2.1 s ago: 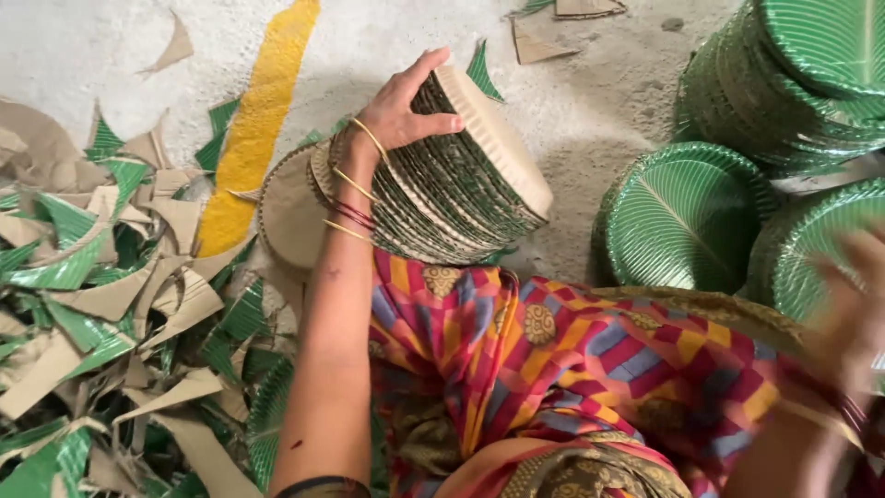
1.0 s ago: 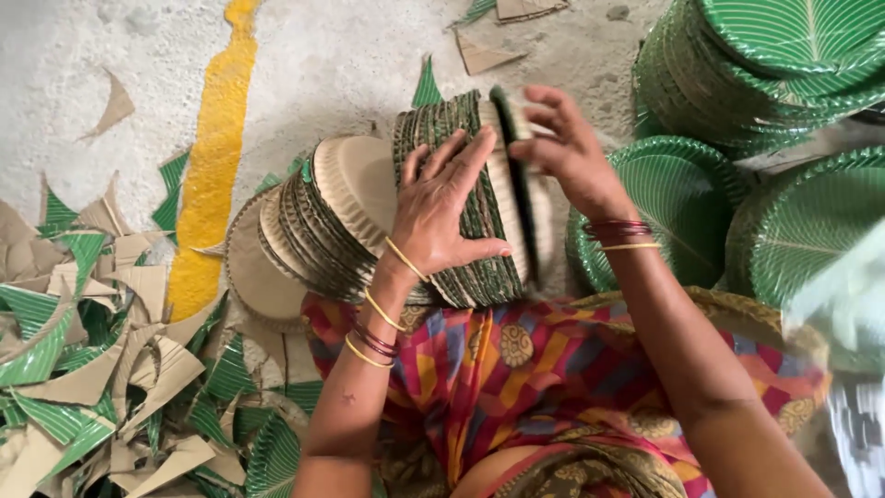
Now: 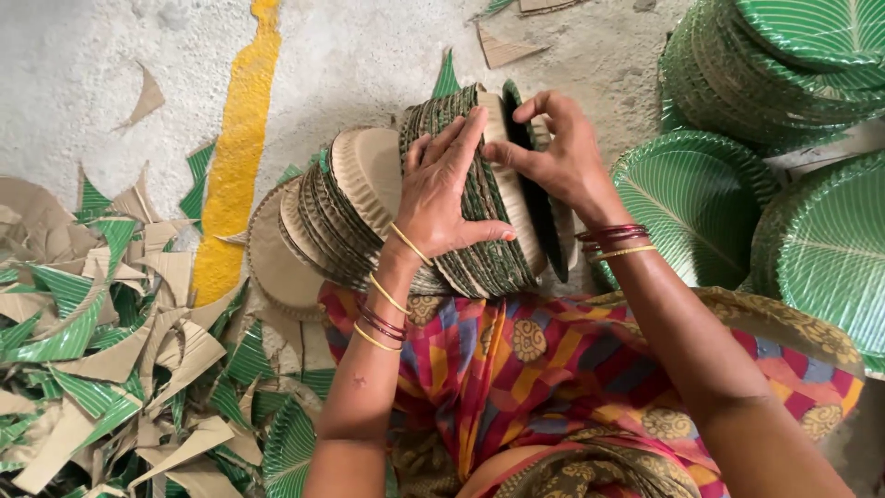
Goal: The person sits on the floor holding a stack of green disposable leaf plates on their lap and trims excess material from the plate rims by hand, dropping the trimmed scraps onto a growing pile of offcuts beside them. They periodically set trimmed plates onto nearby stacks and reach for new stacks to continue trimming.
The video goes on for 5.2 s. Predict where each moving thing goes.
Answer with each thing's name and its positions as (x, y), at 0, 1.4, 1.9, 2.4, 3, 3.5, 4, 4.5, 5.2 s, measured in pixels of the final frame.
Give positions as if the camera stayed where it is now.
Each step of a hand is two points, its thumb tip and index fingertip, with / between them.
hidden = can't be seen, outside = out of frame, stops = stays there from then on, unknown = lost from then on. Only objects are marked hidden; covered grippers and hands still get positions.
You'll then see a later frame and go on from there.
right hand: (494, 153)/(528, 121) (530, 143)/(521, 123) (482, 158)/(503, 142) (518, 140)/(511, 129) (517, 142)/(510, 133) (506, 142)/(513, 132) (485, 153)/(504, 142) (490, 154)/(511, 137) (500, 141)/(508, 133)

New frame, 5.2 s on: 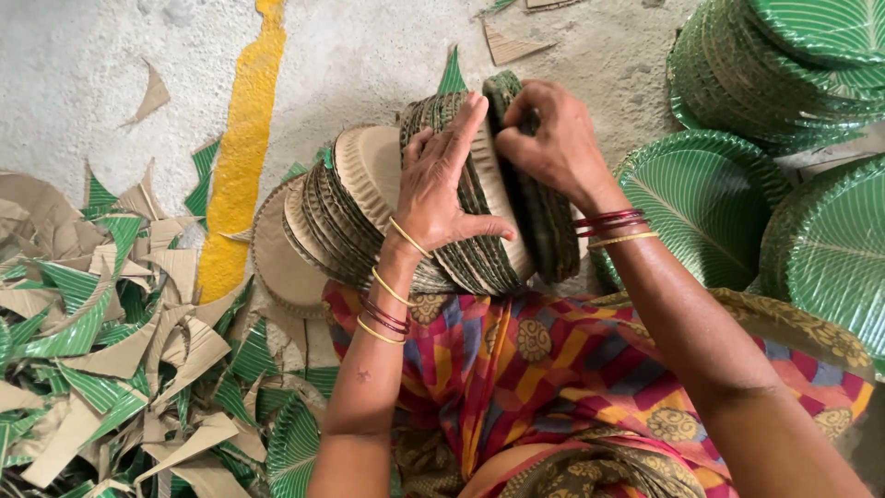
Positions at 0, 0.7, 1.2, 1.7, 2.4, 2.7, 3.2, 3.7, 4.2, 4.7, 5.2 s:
stack of green leaf plates: (498, 185) (497, 185) (501, 187) (503, 189) (507, 190) (510, 189) (512, 190) (516, 190) (520, 188) (552, 167) (622, 93)
stack of green leaf plates: (354, 208) (354, 208) (354, 208) (354, 208) (354, 208) (354, 208) (354, 208) (354, 208) (354, 208) (430, 203) (468, 199)
left hand: (517, 241)/(475, 103) (517, 240)/(477, 102) (503, 223)/(469, 100) (472, 201)/(472, 107) (461, 195)/(473, 105) (464, 194)/(476, 105) (474, 192)/(486, 106) (469, 189)/(479, 103) (465, 193)/(470, 106) (444, 180)/(450, 135) (442, 175)/(450, 139)
right hand: (507, 138)/(516, 131) (496, 152)/(511, 132) (489, 146)/(492, 139) (494, 139)/(497, 134) (516, 137)/(505, 128) (499, 148)/(505, 140) (495, 151)/(506, 142) (489, 153)/(504, 142) (501, 154)/(499, 146) (568, 126)/(575, 70) (691, 118)/(749, 72)

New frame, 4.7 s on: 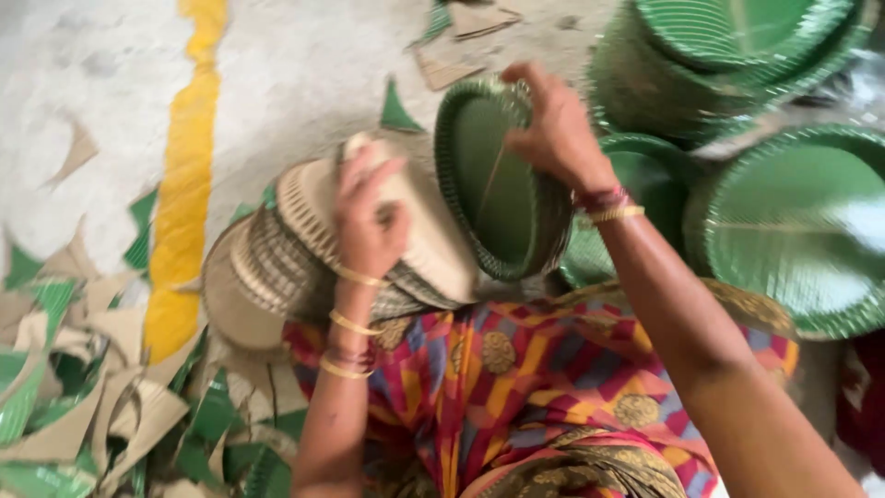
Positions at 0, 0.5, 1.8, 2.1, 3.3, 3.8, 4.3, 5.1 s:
stack of green leaf plates: (501, 177) (558, 101) hidden hidden hidden hidden hidden hidden
stack of green leaf plates: (380, 228) (413, 220) (390, 193) (366, 198) (367, 164) (370, 164) stops
left hand: (396, 200)/(397, 157) (394, 196)/(398, 160) (355, 158)/(297, 138) (396, 170)/(334, 123) (421, 173)/(347, 110) stops
right hand: (511, 137)/(511, 84) (623, 120)/(667, 75) unknown

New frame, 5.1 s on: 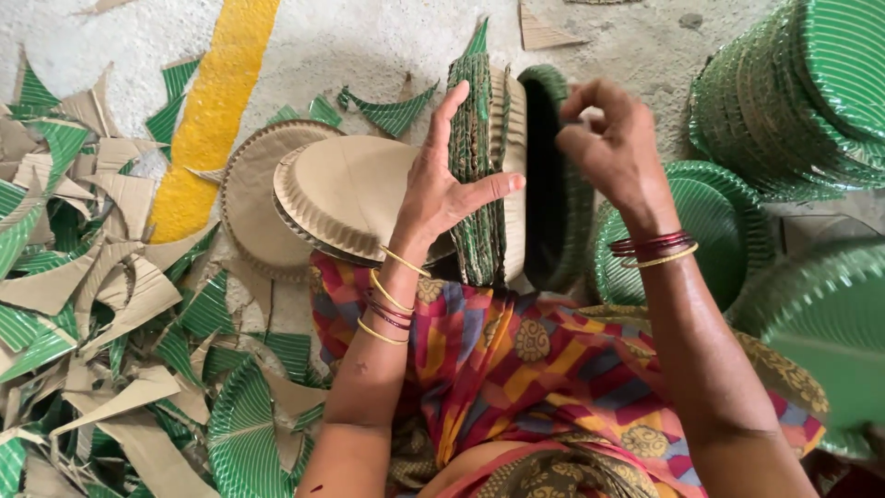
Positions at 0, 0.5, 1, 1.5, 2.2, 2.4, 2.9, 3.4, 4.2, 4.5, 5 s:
left hand: (519, 186)/(458, 84) (514, 189)/(457, 85) (492, 156)/(458, 83) (493, 154)/(458, 82) (492, 152)/(458, 82) (487, 151)/(457, 83) (478, 146)/(456, 86) (474, 142)/(456, 86) (482, 153)/(456, 89) stops
right hand: (565, 135)/(562, 125) (565, 126)/(560, 112) (501, 175)/(522, 133) (539, 169)/(526, 138) (529, 169)/(525, 146) (509, 173)/(525, 155) (529, 168)/(518, 145) (527, 163)/(520, 144) (501, 166)/(512, 149) (531, 164)/(534, 139) (536, 164)/(538, 146)

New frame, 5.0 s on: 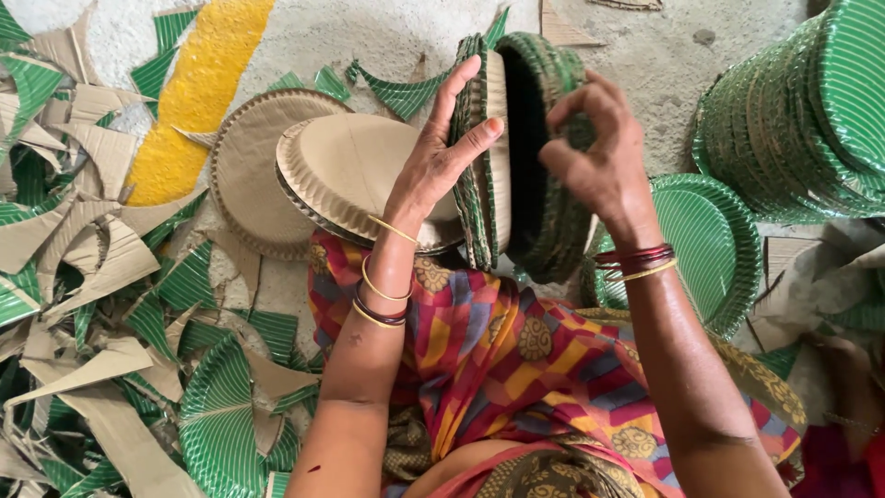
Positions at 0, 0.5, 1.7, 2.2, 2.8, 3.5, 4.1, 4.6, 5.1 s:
stack of green leaf plates: (523, 155) (519, 156) (517, 154) (515, 155) (524, 156) outside (828, 262) (860, 274) (860, 274)
thin stack of green leaf plates: (340, 178) (340, 178) (340, 178) (340, 178) (340, 178) (466, 121) (447, 125) (433, 155) (371, 115)
left hand: (497, 128)/(474, 58) (489, 121)/(474, 59) (478, 109)/(485, 58) (483, 111)/(487, 57) (486, 119)/(485, 59) (440, 69)/(426, 2) (417, 58)/outside (441, 121)/(402, 51) (238, 129)/(241, 120)
right hand: (549, 149)/(552, 130) (527, 166)/(542, 140) (522, 157)/(516, 138) (499, 172)/(517, 141) (535, 168)/(521, 128) outside (784, 336)/(817, 345) (490, 240)/(552, 113) (470, 159)/(489, 72)

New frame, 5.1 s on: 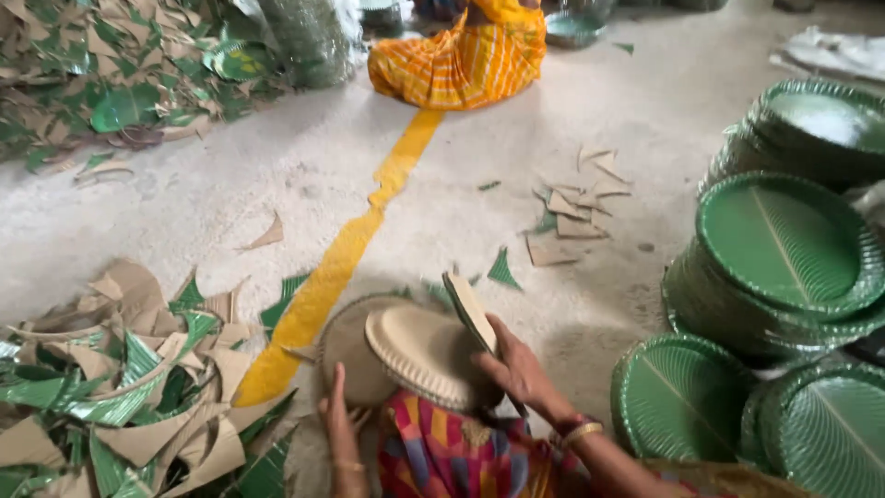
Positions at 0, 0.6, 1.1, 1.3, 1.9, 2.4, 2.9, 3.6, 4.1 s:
thin stack of green leaf plates: (422, 349) (446, 363) (476, 352) (460, 338) (583, 347) (729, 283) (837, 237) (763, 256) (700, 273)
thick stack of green leaf plates: (788, 252) (788, 252) (788, 252) (788, 252) (788, 252) (788, 252) (788, 252) (784, 292) (764, 256)
left hand: (338, 372)/(338, 373) (379, 400)/(347, 405) unknown
right hand: (480, 361)/(487, 314) (440, 357)/(455, 317) (436, 366)/(462, 326) (451, 342)/(480, 312) (587, 340)/(585, 318) (756, 328)/(772, 309) (845, 295)/(871, 299) outside/(859, 322) (787, 268)/(766, 244)

